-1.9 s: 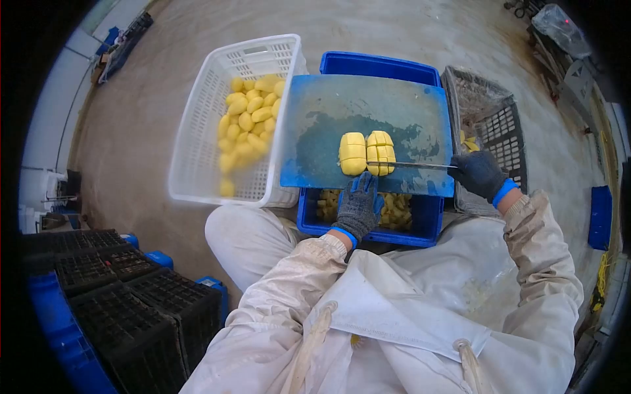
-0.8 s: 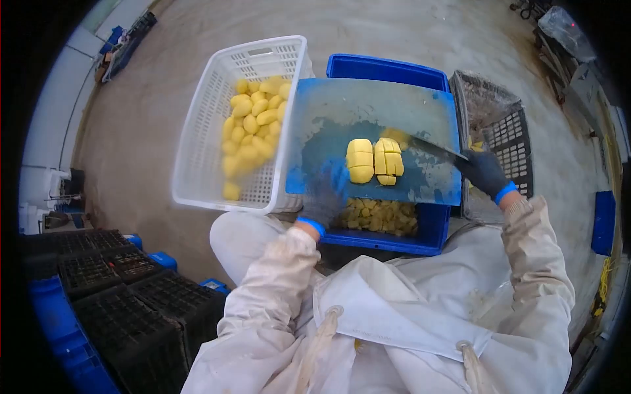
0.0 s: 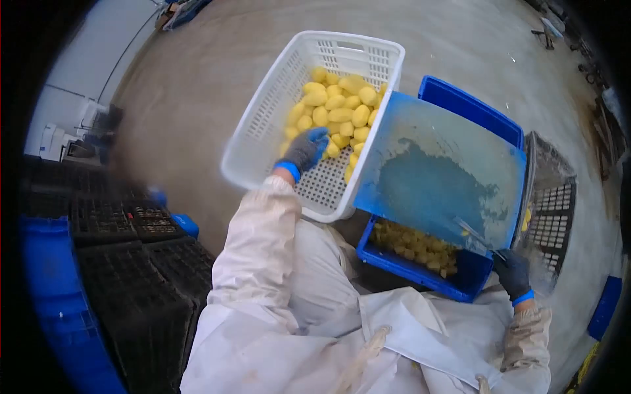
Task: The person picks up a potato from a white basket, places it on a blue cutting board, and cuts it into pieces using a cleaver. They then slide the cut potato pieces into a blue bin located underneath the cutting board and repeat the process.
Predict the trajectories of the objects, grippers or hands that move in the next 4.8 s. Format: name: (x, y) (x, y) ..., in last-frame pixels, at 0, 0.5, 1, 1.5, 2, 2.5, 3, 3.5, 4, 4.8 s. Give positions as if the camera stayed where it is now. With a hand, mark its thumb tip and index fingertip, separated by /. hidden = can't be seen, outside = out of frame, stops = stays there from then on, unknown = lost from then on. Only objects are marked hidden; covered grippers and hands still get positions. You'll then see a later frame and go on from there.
cleaver: (478, 238) (491, 213) (487, 213) (505, 224) (485, 248) (470, 235) (456, 214) (454, 226) (448, 214) (498, 251)
long peeled potato: hidden (326, 142) (343, 94) (452, 197) (454, 211) (445, 215) (442, 212) (438, 213) (446, 212) (447, 216)
left hand: (328, 140)/(327, 133) (338, 143)/(315, 139) (330, 95)/(355, 93) (452, 209)/(444, 187) (449, 229)/(447, 202) (436, 219)/(430, 202) (439, 222)/(434, 204) (433, 216)/(432, 202) (435, 218)/(433, 202) (424, 221)/(446, 208)
right hand: (496, 259)/(496, 256) (502, 236)/(503, 238) (502, 241)/(506, 245) (491, 262)/(492, 257) (469, 278)/(470, 269) (458, 279)/(464, 272) (447, 256)/(453, 254) (446, 268)/(454, 266) (437, 257)/(447, 247) (479, 288)/(478, 284)

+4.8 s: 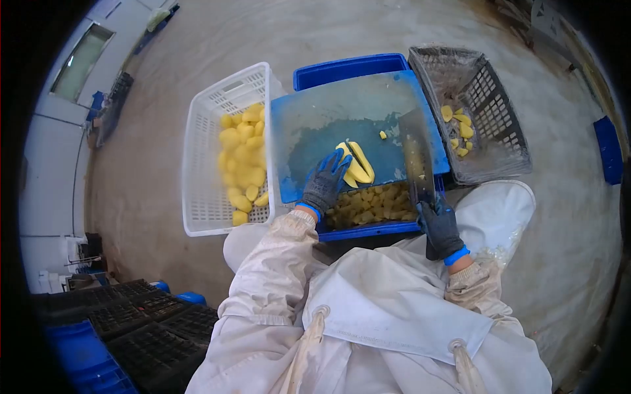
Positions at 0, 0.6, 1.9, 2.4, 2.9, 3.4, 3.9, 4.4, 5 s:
cleaver: (417, 161) (419, 160) (363, 155) (337, 156) (335, 148) (347, 139) (340, 158) (352, 131) (375, 166)
long peeled potato: (356, 164) (351, 166) (338, 166) (344, 167) (338, 162) (338, 162) (340, 164) (338, 165) (352, 163)
left hand: (340, 181)/(348, 158) (332, 176)/(343, 164) (323, 156)/(317, 142) (330, 163)/(318, 160) (332, 162)/(323, 158) (328, 168)/(328, 148) (327, 174)/(325, 159) (333, 172)/(335, 147) (346, 176)/(334, 153)
right hand: (421, 203)/(421, 201) (421, 202)/(420, 200) (398, 193)/(397, 182) (372, 178)/(375, 174) (365, 178)/(369, 170) (376, 170)/(379, 163) (374, 180)/(381, 178) (382, 186)/(381, 176) (391, 207)/(397, 203)

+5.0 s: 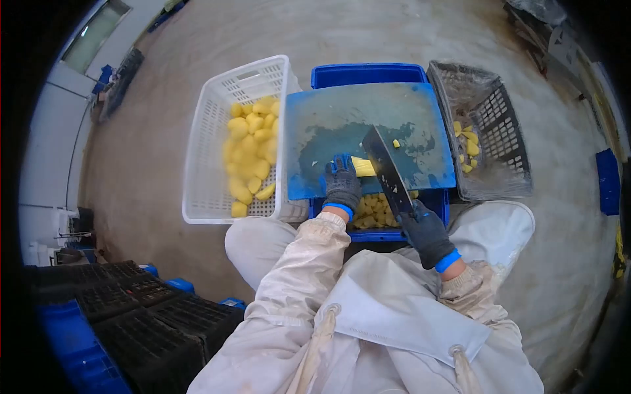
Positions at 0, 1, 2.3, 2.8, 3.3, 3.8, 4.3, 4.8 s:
cleaver: (388, 173) (375, 172) (446, 180) (439, 176) (388, 171) (394, 158) (398, 174) (384, 175)
long peeled potato: (363, 167) (356, 170) (383, 173) (389, 169) (377, 169) (380, 168) (373, 167) (363, 172)
left hand: (355, 179)/(346, 156) (348, 183)/(338, 163) (377, 191)/(381, 174) (371, 171)/(380, 155) (367, 191)/(372, 172) (365, 172)/(370, 154) (362, 179)/(357, 166) (353, 181)/(348, 169)
right hand: (401, 216)/(405, 212) (384, 213)/(391, 211) (440, 221)/(441, 218) (441, 220)/(440, 219) (417, 206)/(418, 203) (415, 204)/(418, 196) (411, 216)/(415, 210) (403, 218)/(407, 218)

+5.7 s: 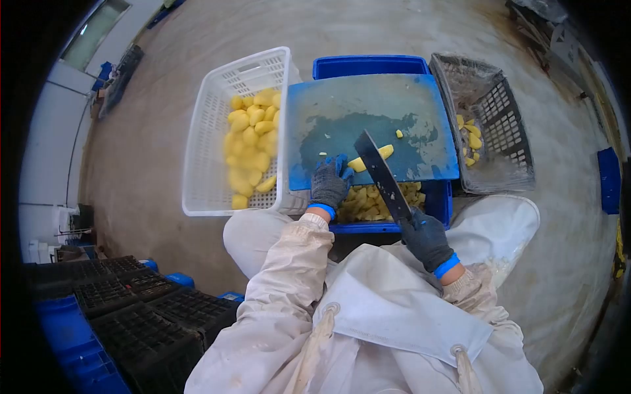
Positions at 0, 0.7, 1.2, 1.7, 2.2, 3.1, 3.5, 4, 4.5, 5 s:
cleaver: (384, 179) (468, 151) (401, 166) (410, 139) (422, 142) (388, 156) (391, 159) (401, 153) (399, 152) (389, 148)
long peeled potato: (370, 159) (391, 152) hidden hidden hidden hidden hidden hidden hidden hidden
peeled potato wedge: (266, 184) (266, 184) (266, 184) (266, 184) (288, 178) (357, 161) (370, 161) (372, 156) (373, 154) (372, 151)
left hand: (349, 171)/(345, 160) (397, 156)/(399, 135) (378, 220)/(388, 207) (266, 186)/(256, 177) (271, 180)/(263, 178) (361, 149)/(341, 140) (364, 146)/(354, 134) (364, 153)/(356, 137) (365, 157)/(360, 142) (367, 161)/(361, 143)
right hand: (402, 220)/(405, 217) (467, 195)/(463, 194) (438, 190)/(435, 179) (435, 164)/(435, 164) (442, 165)/(442, 169) (398, 203)/(399, 189) (397, 202)/(402, 196) (406, 197)/(406, 191) (409, 189)/(408, 191) (394, 191)/(395, 187)

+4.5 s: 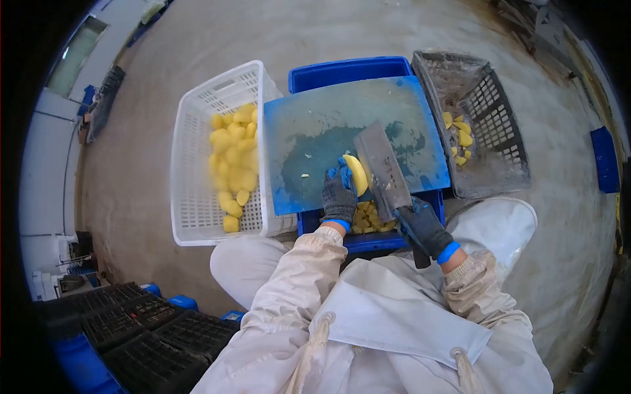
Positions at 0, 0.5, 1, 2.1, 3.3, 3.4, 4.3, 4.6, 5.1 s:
cleaver: (384, 171) (372, 166) (326, 171) (432, 166) (350, 180) (351, 179) (335, 170) (333, 176) (331, 180)
peeled potato wedge: (356, 174) (355, 172) (364, 175) (358, 177) (336, 181) stops
left hand: (349, 176)/(342, 160) (351, 180)/(343, 161) (332, 184)/(326, 169) (365, 188)/(350, 163) (333, 182)/(327, 179) (334, 182)/(327, 178) (333, 182)/(323, 173) (333, 185)/(322, 172) (331, 188)/(321, 173)
right hand: (396, 211)/(395, 211) (381, 212)/(382, 207) (348, 216)/(354, 192) (430, 212)/(430, 199) (374, 226)/(373, 202) (373, 225)/(372, 201) (358, 212)/(367, 202) (358, 221)/(367, 214) (355, 222)/(363, 217)

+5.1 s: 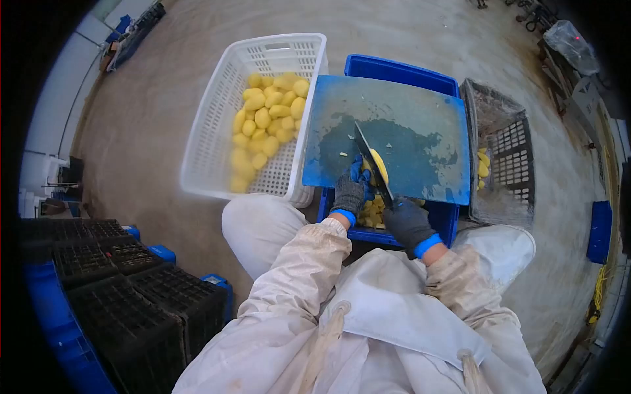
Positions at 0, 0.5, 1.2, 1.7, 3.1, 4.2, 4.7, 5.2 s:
cleaver: (374, 165) (423, 159) (411, 177) (402, 177) (442, 164) (429, 151) (432, 190) (489, 177)
rounded peeled potato: hidden hidden hidden hidden hidden hidden (360, 137) (379, 164)
left hand: (367, 173)/(360, 157) (386, 164)/(350, 147) (381, 182)/(371, 152) (378, 181)/(369, 161) (385, 200)/(391, 187) (268, 157)/(265, 156) (360, 131)/(355, 124) (379, 231)/(384, 224)
right hand: (386, 211)/(393, 208) (423, 221)/(425, 207) (418, 223)/(421, 212) (412, 222)/(416, 219) (445, 208)/(444, 202) (434, 185)/(436, 178) (456, 230)/(455, 215) (479, 214)/(479, 212)

